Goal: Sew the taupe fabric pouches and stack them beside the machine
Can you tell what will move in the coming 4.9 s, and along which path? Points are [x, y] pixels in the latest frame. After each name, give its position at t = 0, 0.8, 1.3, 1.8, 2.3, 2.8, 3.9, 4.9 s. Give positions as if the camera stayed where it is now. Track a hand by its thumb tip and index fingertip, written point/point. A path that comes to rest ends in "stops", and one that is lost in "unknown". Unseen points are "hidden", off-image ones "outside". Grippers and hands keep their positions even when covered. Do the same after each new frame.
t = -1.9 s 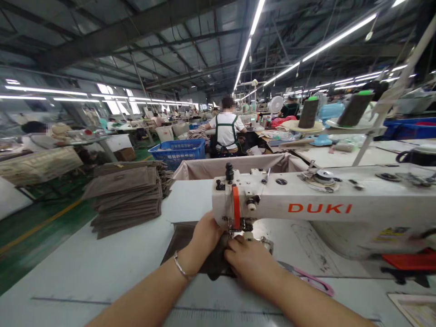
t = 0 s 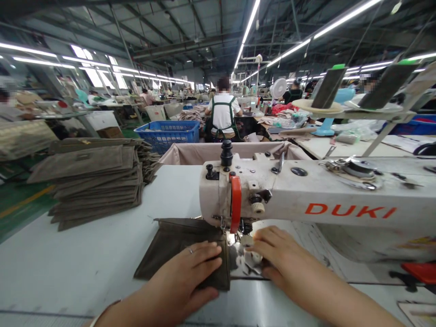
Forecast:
taupe fabric pouch: [183, 252] [182, 252] [187, 240] [187, 236] [188, 236] [188, 223] [207, 288] [193, 285]
left hand: [212, 291]/[225, 260] [211, 275]/[233, 263] [217, 270]/[231, 267] [221, 258]/[231, 260] [218, 265]/[229, 268] [221, 254]/[227, 254] [218, 265]/[230, 256] [160, 280]/[167, 271]
right hand: [271, 263]/[250, 253] [233, 290]/[228, 296] [231, 285]/[223, 282] [233, 284]/[221, 276] [241, 280]/[227, 274] [240, 272]/[225, 255] [244, 274]/[224, 255] [224, 293]/[232, 287]

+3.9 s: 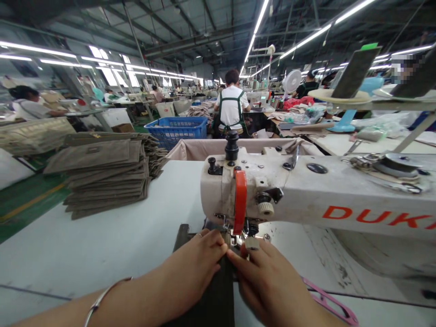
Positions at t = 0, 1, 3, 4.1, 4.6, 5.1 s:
taupe fabric pouch: [208, 286] [193, 283] [204, 235] [199, 210] [183, 270] [186, 241]
left hand: [220, 264]/[233, 255] [160, 275]/[168, 265] [221, 274]/[229, 277] [218, 240]/[224, 235] [227, 315]/[230, 290] [222, 269]/[235, 258]
right hand: [247, 275]/[227, 253] [225, 295]/[234, 288] [234, 287]/[228, 276] [241, 264]/[229, 254] [243, 278]/[227, 277] [249, 267]/[228, 252]

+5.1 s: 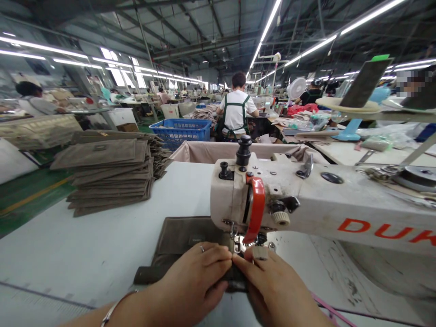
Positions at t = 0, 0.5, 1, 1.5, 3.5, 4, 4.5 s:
taupe fabric pouch: [189, 245] [197, 219] [190, 230] [191, 220] hidden hidden hidden
taupe fabric pouch: [102, 152] [102, 152] [102, 152] [102, 152] [102, 152] [98, 145] [128, 281]
left hand: [226, 277]/[239, 267] [220, 252]/[229, 248] [229, 258]/[234, 259] [228, 244]/[233, 248] [1, 236]/[19, 215] [98, 152]/[96, 146] [135, 270]/[147, 254]
right hand: [253, 277]/[231, 259] [256, 258]/[249, 255] [246, 267]/[233, 264] [247, 254]/[235, 252] unknown

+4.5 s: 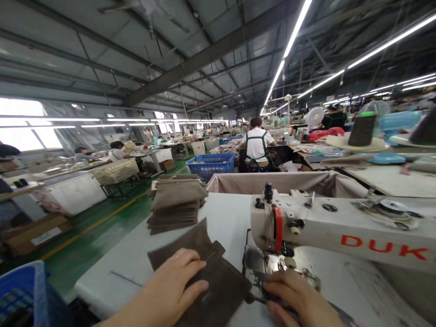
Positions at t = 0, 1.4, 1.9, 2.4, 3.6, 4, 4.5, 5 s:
taupe fabric pouch: [201, 277] outside outside [231, 265] [233, 270] [232, 267] [234, 265] [235, 265]
left hand: [202, 273]/[206, 264] outside outside [261, 247]/[262, 243] [263, 274]/[273, 275] [263, 271]/[272, 273] [265, 314]/[273, 290] [258, 292]/[276, 286]

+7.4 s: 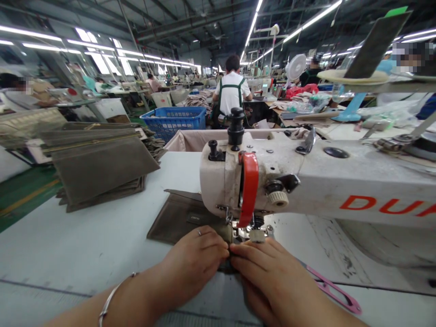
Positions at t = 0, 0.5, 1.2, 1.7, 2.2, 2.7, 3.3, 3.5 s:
taupe fabric pouch: [189, 223] [190, 211] [191, 205] [193, 274] [208, 278] [209, 275] [201, 268] [199, 260]
left hand: [226, 256]/[233, 261] [228, 243]/[231, 248] [222, 223]/[227, 229] [221, 247]/[233, 251] [214, 242]/[229, 232] [208, 251]/[237, 243] [186, 252]/[178, 239] [188, 243]/[187, 232]
right hand: [253, 279]/[227, 264] [246, 268]/[228, 248] [241, 257]/[230, 237] [246, 264]/[227, 249] [250, 261]/[233, 251] [242, 263]/[231, 257] [246, 263]/[229, 253] [240, 262]/[224, 251]

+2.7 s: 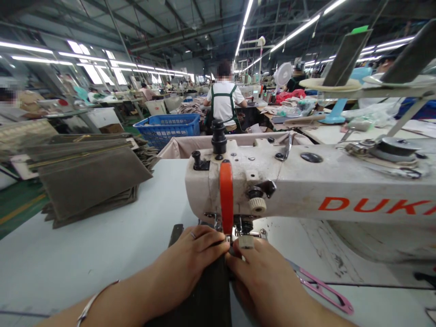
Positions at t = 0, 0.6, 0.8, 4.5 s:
taupe fabric pouch: [203, 286] [196, 279] [193, 270] [196, 238]
left hand: [202, 260]/[231, 250] [180, 262]/[171, 250] [181, 253]/[180, 242] [214, 274]/[226, 281]
right hand: [237, 270]/[226, 265] [241, 270]/[224, 260] [234, 269]/[218, 259] [230, 294]/[224, 283]

